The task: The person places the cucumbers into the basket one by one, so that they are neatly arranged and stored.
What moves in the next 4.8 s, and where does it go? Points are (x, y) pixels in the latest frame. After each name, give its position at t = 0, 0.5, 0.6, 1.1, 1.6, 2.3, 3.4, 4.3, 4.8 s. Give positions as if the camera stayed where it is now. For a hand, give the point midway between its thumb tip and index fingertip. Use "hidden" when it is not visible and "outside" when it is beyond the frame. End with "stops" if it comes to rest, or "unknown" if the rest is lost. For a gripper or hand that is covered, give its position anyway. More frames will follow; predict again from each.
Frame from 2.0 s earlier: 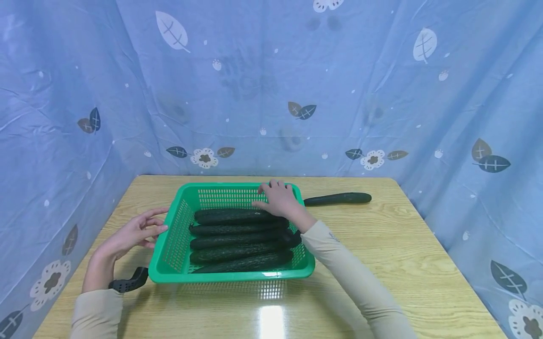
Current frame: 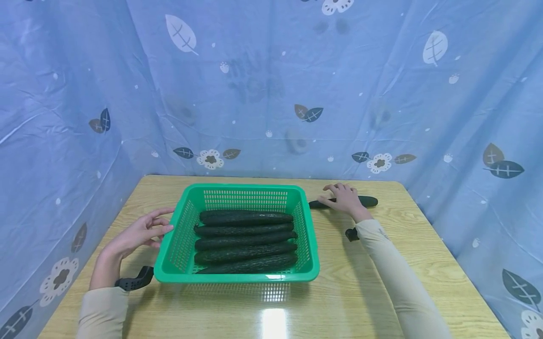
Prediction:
dark green cucumber: (344, 202) (344, 202) (344, 202) (345, 205) (346, 195) (342, 182) (303, 186) (254, 207) (244, 222)
right hand: (324, 195) (335, 202) (336, 203) (337, 205) (339, 193) (335, 181) (293, 185) (248, 208) (235, 218)

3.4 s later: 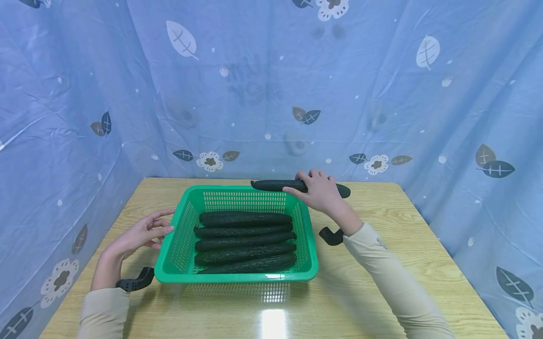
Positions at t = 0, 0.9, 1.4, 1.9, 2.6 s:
dark green cucumber: (301, 186) (253, 207) (244, 222) (244, 227) (245, 229)
right hand: (292, 186) (247, 208) (235, 219) (240, 223) (245, 228)

